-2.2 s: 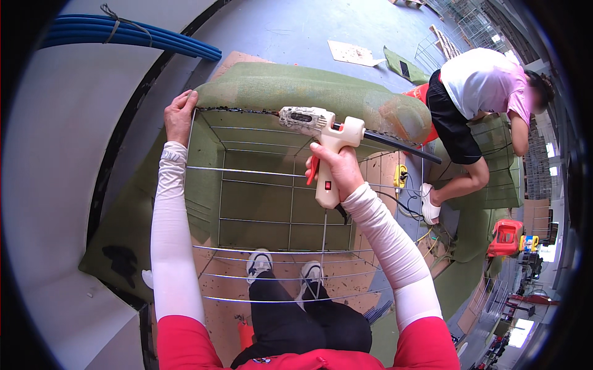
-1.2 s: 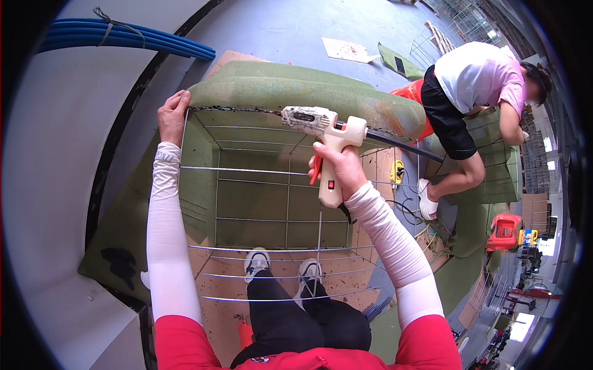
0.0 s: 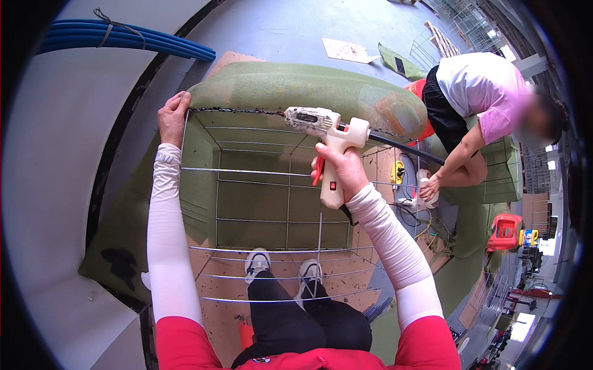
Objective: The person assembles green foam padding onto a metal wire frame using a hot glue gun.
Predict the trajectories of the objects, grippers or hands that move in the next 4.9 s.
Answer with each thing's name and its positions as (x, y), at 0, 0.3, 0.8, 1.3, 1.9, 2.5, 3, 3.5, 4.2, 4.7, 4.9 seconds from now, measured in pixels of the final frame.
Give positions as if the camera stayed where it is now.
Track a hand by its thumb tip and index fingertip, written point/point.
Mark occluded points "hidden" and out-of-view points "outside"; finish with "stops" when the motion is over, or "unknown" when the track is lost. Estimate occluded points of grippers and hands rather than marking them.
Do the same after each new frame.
cream hot glue gun with red trigger: (335, 140) (336, 141) (319, 138) (324, 136) (288, 127) (305, 132) (348, 146) (348, 143) (349, 143) stops
right hand: (321, 146)/(319, 149) (322, 146)/(320, 150) (304, 143)/(302, 148) (308, 142)/(306, 148) (268, 134)/(269, 139) (289, 138)/(290, 143) (334, 152)/(331, 156) (335, 149)/(331, 153) (338, 146)/(333, 154) (342, 148)/(339, 157) (342, 149)/(339, 157)

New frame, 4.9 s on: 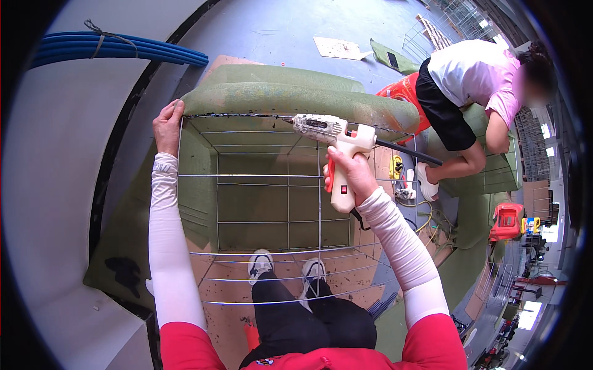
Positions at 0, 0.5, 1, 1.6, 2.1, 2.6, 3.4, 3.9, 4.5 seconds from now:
cream hot glue gun with red trigger: (343, 144) (343, 143) (347, 144) (351, 144) (354, 145) (357, 145) (359, 144) (361, 145) (365, 147)

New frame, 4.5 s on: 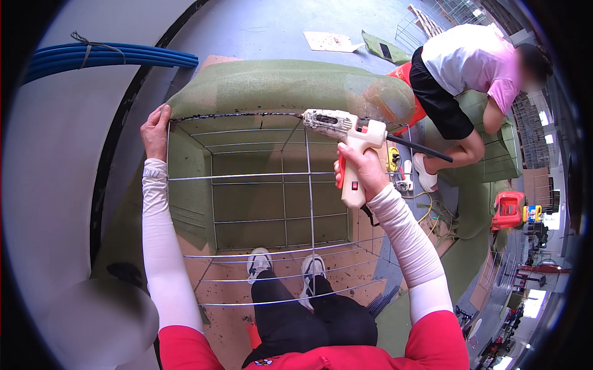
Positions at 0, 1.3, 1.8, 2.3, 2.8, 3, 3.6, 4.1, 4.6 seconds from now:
cream hot glue gun with red trigger: (353, 141) (355, 140) (357, 140) (362, 143) (362, 141) (361, 144) (363, 142) (369, 145) (372, 145)
right hand: (342, 147)/(340, 154) (344, 147)/(343, 152) (346, 146)/(345, 153) (351, 149)/(350, 154) (351, 147)/(349, 153) (350, 149)/(348, 156) (352, 148)/(349, 154) (358, 151)/(356, 158) (361, 152)/(360, 158)

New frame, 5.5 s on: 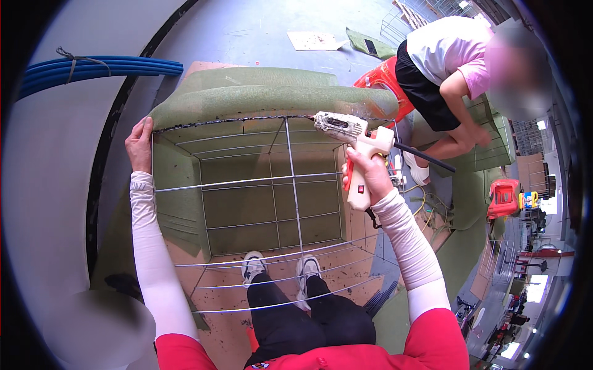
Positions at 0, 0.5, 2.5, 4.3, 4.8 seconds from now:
right hand: (350, 151)/(349, 157) (351, 150)/(351, 157) (370, 153)/(350, 149) (368, 149)/(353, 150) (367, 149)/(352, 150)

